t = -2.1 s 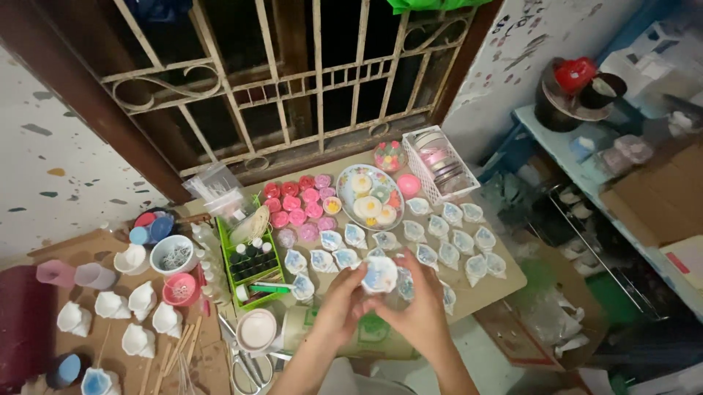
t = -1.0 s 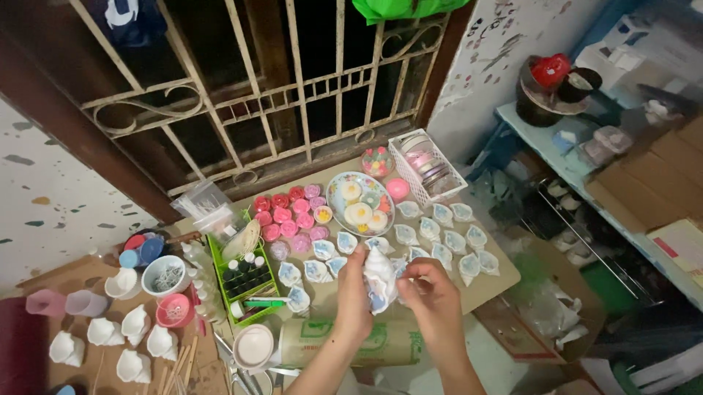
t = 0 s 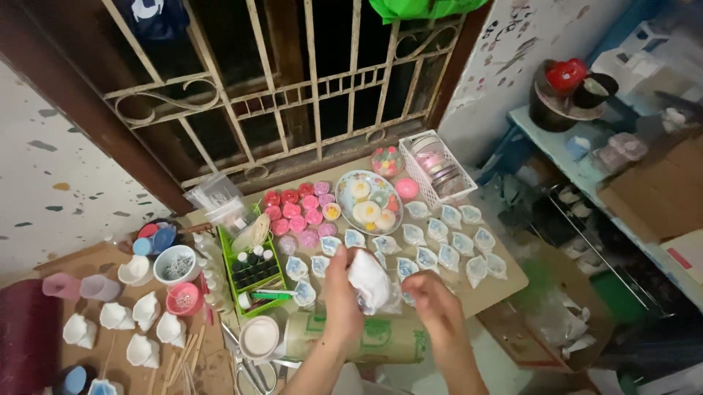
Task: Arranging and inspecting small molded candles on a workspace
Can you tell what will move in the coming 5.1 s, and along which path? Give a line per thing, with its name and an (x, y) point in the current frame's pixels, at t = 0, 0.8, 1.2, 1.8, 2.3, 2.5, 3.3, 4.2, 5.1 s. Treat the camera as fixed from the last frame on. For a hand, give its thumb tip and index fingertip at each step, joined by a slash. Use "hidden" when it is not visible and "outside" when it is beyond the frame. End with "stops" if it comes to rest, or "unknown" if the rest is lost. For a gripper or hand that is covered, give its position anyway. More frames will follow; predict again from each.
white and blue seashell candle: (369, 281) (378, 298) (361, 282) (367, 290) (369, 291) (370, 291) (369, 294) (375, 305) (386, 333)
left hand: (338, 251)/(371, 257) (371, 274)/(403, 277) (348, 247)/(365, 259) (350, 255)/(374, 267) (351, 259)/(372, 265) (351, 258)/(375, 269) (352, 257)/(375, 271) (367, 266)/(388, 290) (385, 308)/(391, 307)
right hand: (420, 298)/(404, 293) (393, 284)/(387, 278) (407, 302)/(408, 295) (393, 303)/(396, 298) (394, 304)/(393, 301) (399, 300)/(394, 301) (379, 316)/(391, 304) (405, 287)/(408, 285) (412, 320)/(411, 301)

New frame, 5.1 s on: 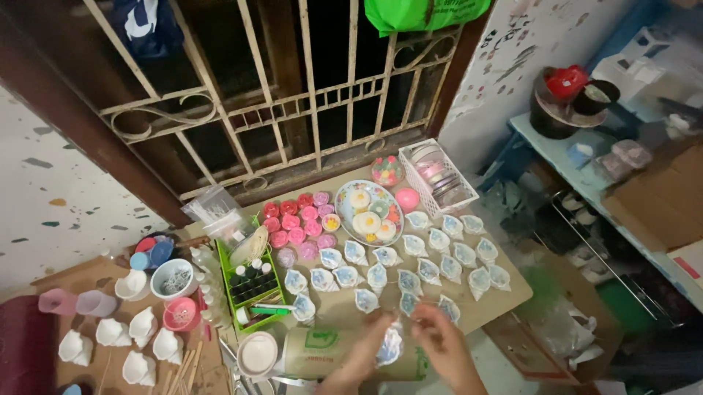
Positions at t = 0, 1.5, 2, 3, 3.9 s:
white and blue seashell candle: (389, 343) (340, 300) stops
left hand: (387, 319)/(394, 318) (289, 342)/(281, 341) (293, 365)/(290, 359) (291, 354)/(286, 341) (414, 385)/(410, 385)
right hand: (415, 333)/(414, 313) (406, 306)/(409, 310) (424, 370)/(418, 364) (420, 362)/(416, 355) (417, 386)/(417, 374)

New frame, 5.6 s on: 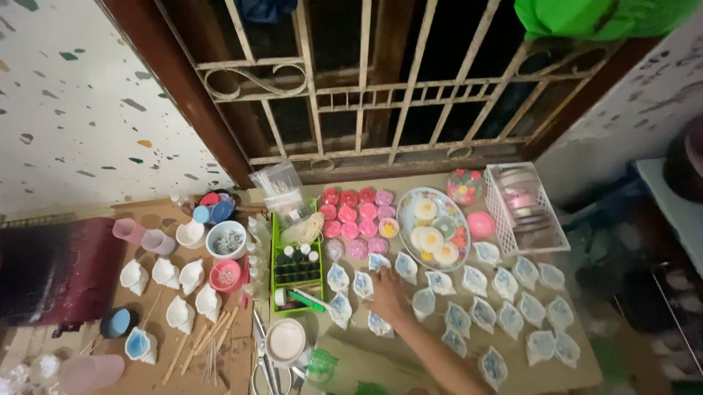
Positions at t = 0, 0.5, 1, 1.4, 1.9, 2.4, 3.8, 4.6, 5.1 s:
white and blue seashell candle: (364, 285) (371, 273) (466, 375) (461, 325) (411, 358) (403, 359) (410, 355) (417, 351) (413, 358)
right hand: (365, 302)/(370, 273) (364, 288)/(383, 259) outside/(490, 341) (498, 332)/(466, 319) (432, 376)/(424, 356) (417, 375)/(410, 348) (430, 370)/(419, 355) outside unknown

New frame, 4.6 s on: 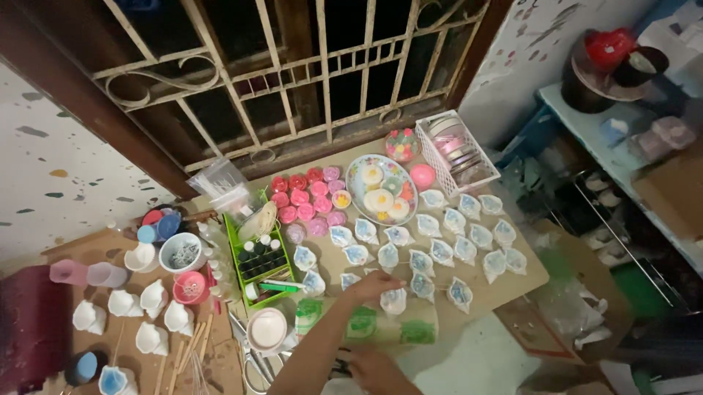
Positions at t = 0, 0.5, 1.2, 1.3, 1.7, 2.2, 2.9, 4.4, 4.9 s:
white and blue seashell candle: (393, 300) (392, 308) (391, 301) (391, 302) (387, 297) (386, 292) (392, 268) (380, 292) (401, 330)
black-handled scissors: (343, 365) (393, 362) (467, 357) (462, 359) (459, 364) (427, 373) (367, 386) hidden hidden
left hand: (401, 285)/(395, 291) (394, 305)/(398, 294) (401, 287)/(394, 290) (400, 288)/(394, 291) (396, 282)/(390, 286) (393, 274)/(390, 281) (387, 248)/(394, 253) (344, 260)/(380, 266) (372, 280)/(411, 303)

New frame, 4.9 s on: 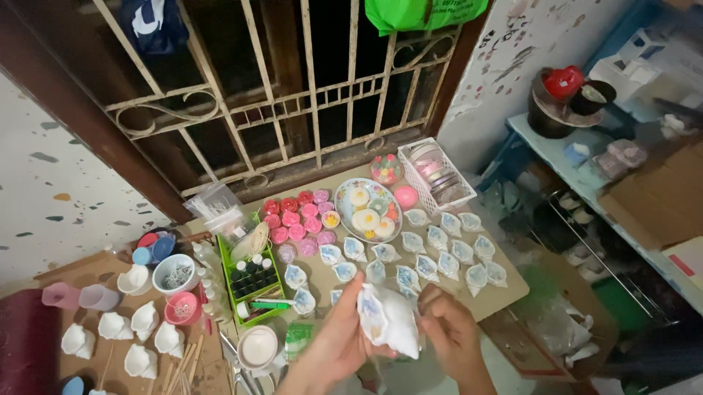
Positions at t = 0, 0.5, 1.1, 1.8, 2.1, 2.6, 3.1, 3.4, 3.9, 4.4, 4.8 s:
white and blue seashell candle: (387, 319) (401, 335) (390, 341) (401, 352) (396, 347) (388, 307) (384, 291) (393, 282) (383, 319) (382, 300) (378, 299)
left hand: (358, 274)/(395, 296) (380, 286)/(401, 307) (374, 296)/(397, 313) (375, 329)/(406, 331) (378, 321)/(396, 294) (362, 273)/(397, 289) (349, 263)/(379, 268) (358, 259)/(386, 261) (376, 280)/(397, 292) (358, 263)/(384, 271) (346, 264)/(375, 271)
right hand: (419, 318)/(426, 328) (422, 330)/(433, 333) (441, 332)/(441, 317) (435, 305)/(442, 311) (405, 309)/(400, 316) (407, 339)/(409, 294) (434, 309)/(402, 297) (418, 299)/(417, 287) (405, 280)/(404, 296) (404, 310)/(405, 290) (413, 310)/(415, 305)

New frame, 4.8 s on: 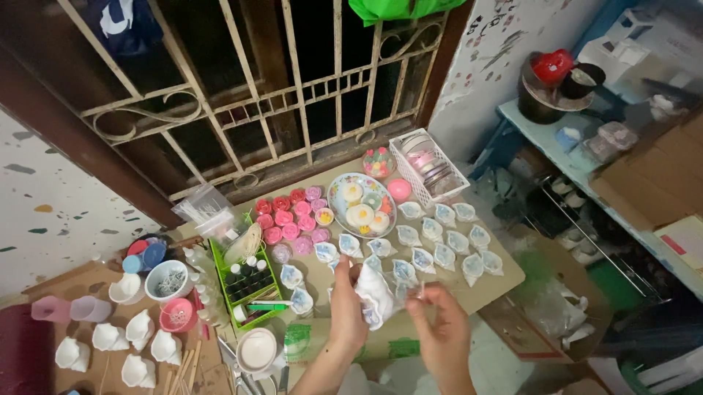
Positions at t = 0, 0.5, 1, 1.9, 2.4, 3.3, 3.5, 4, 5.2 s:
white and blue seashell candle: (373, 295) (380, 314) (364, 297) (366, 312) (375, 327) (380, 354) (384, 361) (346, 336) (354, 281)
left hand: (339, 262)/(369, 267) (376, 288)/(390, 272) (344, 261)/(366, 273) (350, 278)/(369, 287) (369, 293)/(391, 304) (396, 326)/(399, 331) (402, 338)/(403, 345) (342, 318)/(338, 317) (282, 351)/(276, 343)
right hand: (409, 305)/(411, 300) (399, 299)/(392, 298) (402, 323)/(406, 307) (408, 336)/(415, 331) (399, 310)/(401, 308) (408, 349)/(393, 302) (404, 369)/(392, 334) (347, 351)/(342, 323) (349, 278)/(354, 273)

